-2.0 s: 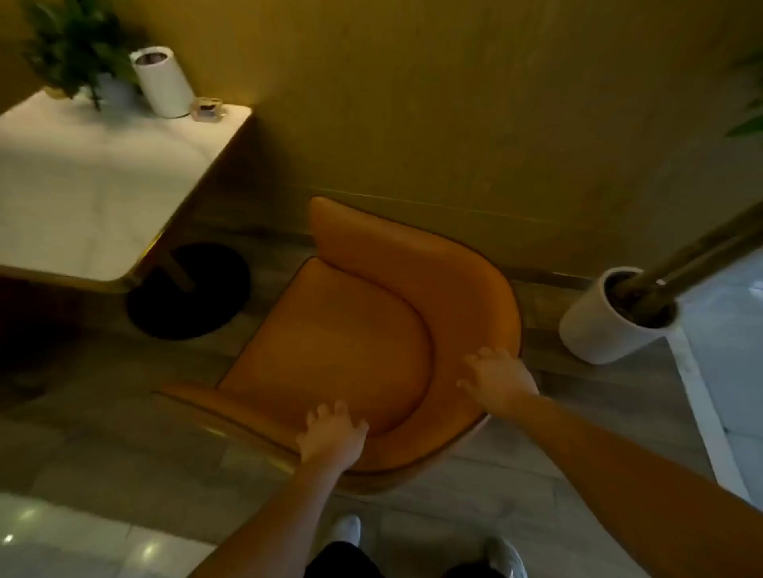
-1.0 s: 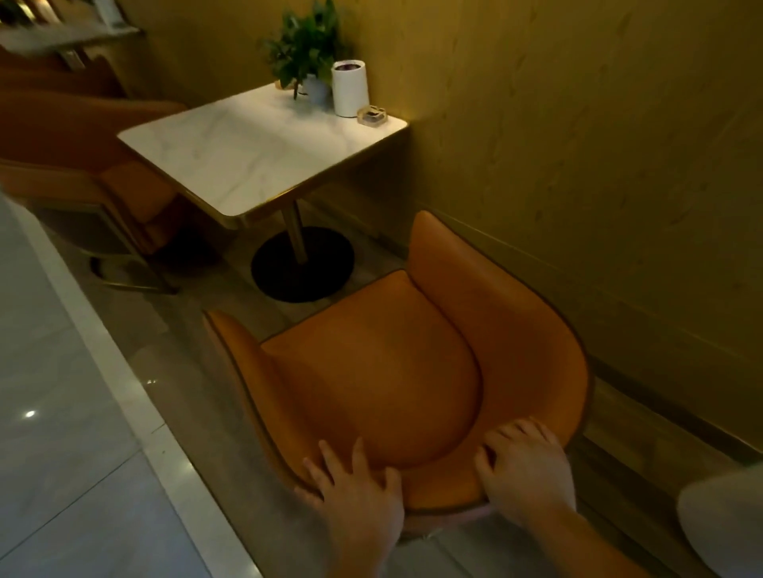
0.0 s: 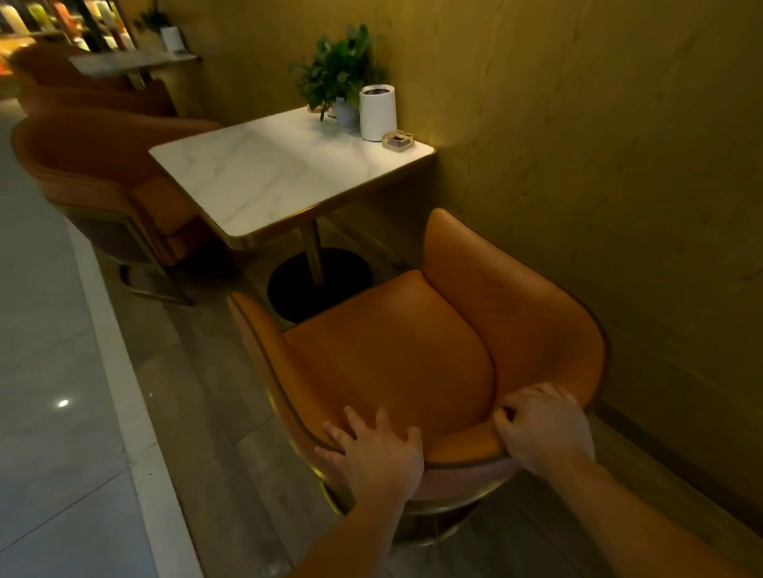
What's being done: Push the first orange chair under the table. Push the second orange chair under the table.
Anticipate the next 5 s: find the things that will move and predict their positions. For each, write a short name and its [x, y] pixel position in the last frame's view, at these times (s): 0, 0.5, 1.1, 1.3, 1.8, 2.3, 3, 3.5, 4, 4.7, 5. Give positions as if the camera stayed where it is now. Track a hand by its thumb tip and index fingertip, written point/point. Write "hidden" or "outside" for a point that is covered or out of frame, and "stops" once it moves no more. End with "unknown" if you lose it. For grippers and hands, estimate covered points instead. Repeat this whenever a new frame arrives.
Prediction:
orange leather armchair: [417, 364] [427, 324] [431, 287] [434, 281] [444, 282] [451, 281] [141, 191] stops
left hand: [410, 420]/[378, 405] [430, 362]/[405, 361] [446, 324]/[424, 330] [446, 321]/[419, 325] [449, 315]/[424, 321] [423, 307]/[393, 295] [243, 269]/[219, 251] [101, 247]/[76, 228] outside outside outside
right hand: [497, 401]/[500, 419] [506, 338]/[513, 355] [510, 296]/[512, 306] [511, 293]/[514, 305] [511, 289]/[514, 300] [494, 277]/[501, 282] [315, 228]/[325, 217] [163, 196]/[181, 196] [47, 168]/[60, 159] outside outside

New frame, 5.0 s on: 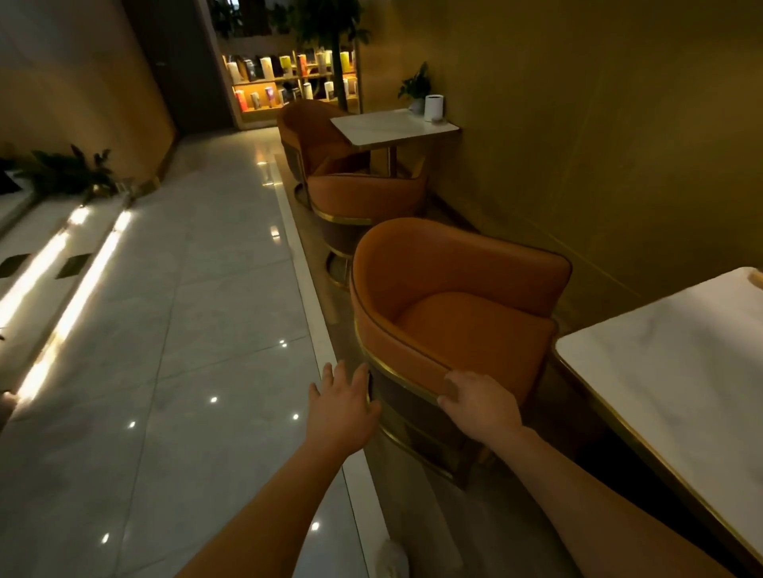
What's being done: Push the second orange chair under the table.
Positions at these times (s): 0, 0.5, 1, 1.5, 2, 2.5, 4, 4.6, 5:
orange leather armchair: [453, 334] [453, 334] [453, 334] [429, 300] [429, 297] [445, 285] [511, 249] [504, 233] [495, 227]
left hand: [382, 388]/[363, 357] [369, 286]/[367, 271] [372, 259]/[382, 256] [374, 270]/[382, 265] [378, 275]/[387, 267] [405, 257]/[414, 249] [484, 227]/[493, 223] [478, 216]/[492, 211] [452, 185]/[466, 177]
right hand: [437, 393]/[445, 380] [410, 307]/[420, 302] [391, 299]/[406, 308] [383, 300]/[386, 319] [389, 302]/[387, 318] [410, 282]/[408, 297] [483, 252]/[479, 264] [479, 247]/[483, 258] [465, 206]/[479, 216]

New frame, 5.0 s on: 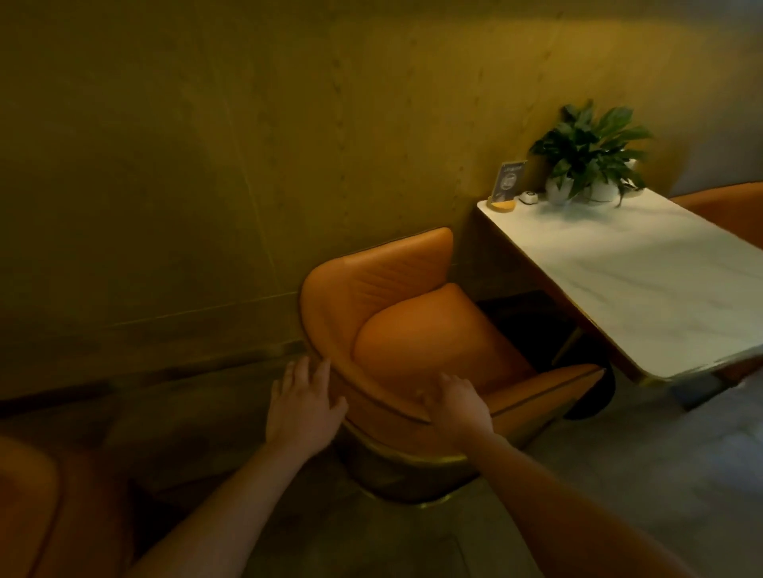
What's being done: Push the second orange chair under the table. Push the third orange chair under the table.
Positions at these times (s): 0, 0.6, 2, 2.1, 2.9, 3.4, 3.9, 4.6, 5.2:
orange leather armchair: [54, 512] [54, 512] outside outside [47, 569] [53, 543] [45, 539] [19, 512] [5, 514]
left hand: [344, 390]/[323, 352] [157, 456]/[120, 407] outside outside outside outside outside outside outside
right hand: [420, 389]/[434, 374] [260, 388]/[276, 373] outside outside [65, 485]/[102, 468] [60, 463]/[94, 464] [55, 445]/[88, 450] [34, 386]/[52, 385] [21, 392]/[47, 386]

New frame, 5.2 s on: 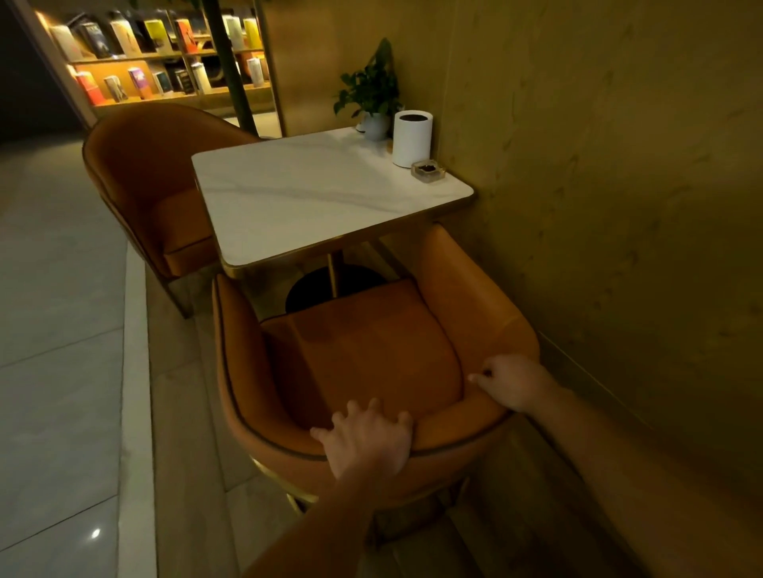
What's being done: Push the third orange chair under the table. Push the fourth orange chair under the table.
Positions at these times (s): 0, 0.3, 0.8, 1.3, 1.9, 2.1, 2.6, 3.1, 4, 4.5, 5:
orange leather armchair: [370, 369] [368, 375] [341, 338] stops
orange leather armchair: [161, 191] [161, 191] [161, 191] [161, 191] [161, 191] [161, 191] [161, 191] [161, 191] [161, 191] [161, 191] [180, 183]
left hand: [402, 407]/[379, 402] [374, 410]/[348, 382] [201, 426]/[190, 375] outside outside outside outside outside [75, 111]/[87, 114] [104, 118]/[121, 121] [124, 111]/[136, 123]
right hand: [470, 374]/[485, 387] [442, 375]/[460, 394] [341, 370]/[355, 349] [127, 325]/[161, 310] [69, 215]/[98, 216] [65, 193]/[92, 195] outside/[20, 161] outside/[16, 129] [86, 110]/[100, 118] [103, 120]/[113, 127] [114, 130]/[116, 137]

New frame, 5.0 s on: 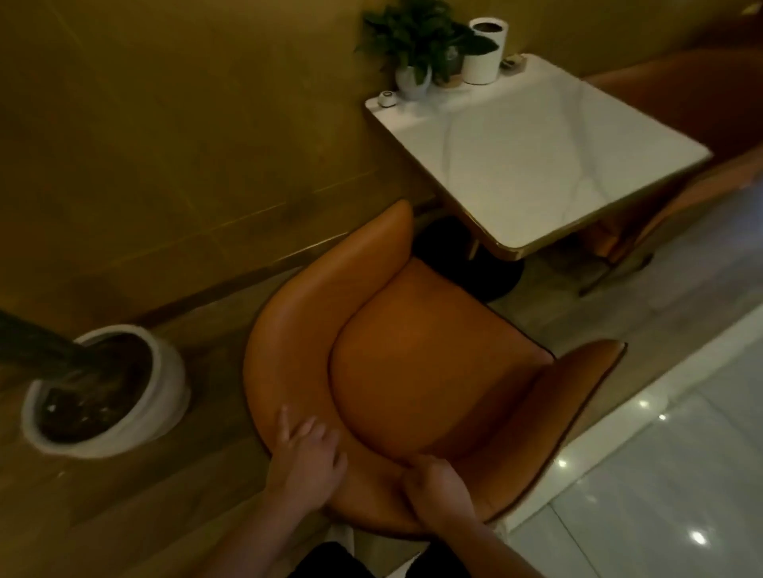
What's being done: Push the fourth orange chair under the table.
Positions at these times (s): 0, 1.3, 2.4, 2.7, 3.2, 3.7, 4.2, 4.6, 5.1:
orange leather armchair: [417, 375] [409, 348] [360, 267] [357, 261] [359, 265] [358, 266] [351, 257] [350, 249] [350, 243]
left hand: [348, 449]/[338, 444] [339, 417]/[325, 430] [295, 264]/[291, 271] [291, 259]/[290, 262] [291, 253]/[292, 252] [281, 250]/[291, 240] [267, 231]/[276, 218] [269, 227]/[276, 217] [271, 216]/[277, 206]
right hand: [403, 470]/[402, 476] [392, 447]/[407, 457] [334, 284]/[340, 298] [329, 276]/[333, 287] [338, 271]/[336, 283] [322, 273]/[329, 288] [303, 252]/[309, 264] [299, 244]/[301, 258] [289, 228]/[289, 248]

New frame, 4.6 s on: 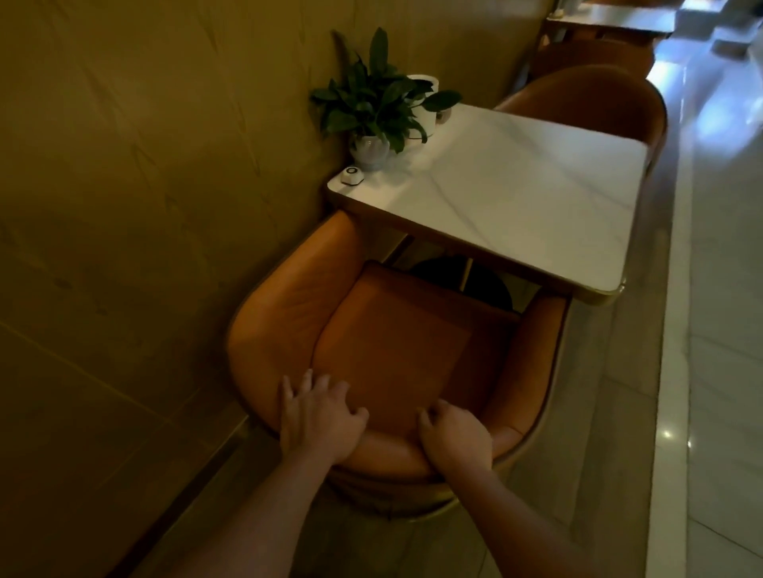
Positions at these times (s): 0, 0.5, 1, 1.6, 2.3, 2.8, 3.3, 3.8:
orange leather armchair: [393, 358] [389, 349] [387, 348] [380, 351] [377, 353] [373, 332] stops
left hand: [364, 402]/[349, 378] [352, 383]/[337, 360] [345, 384]/[328, 372] [337, 385]/[317, 376] [338, 377]/[326, 355] [362, 351]/[354, 324] [490, 301]/[467, 266] [617, 252]/[589, 226]
right hand: [418, 404]/[425, 422] [392, 389]/[401, 416] [385, 385]/[396, 410] [383, 389]/[391, 407] [388, 390]/[395, 403] [420, 360]/[431, 356] [576, 299]/[577, 295] [703, 246]/[694, 237]

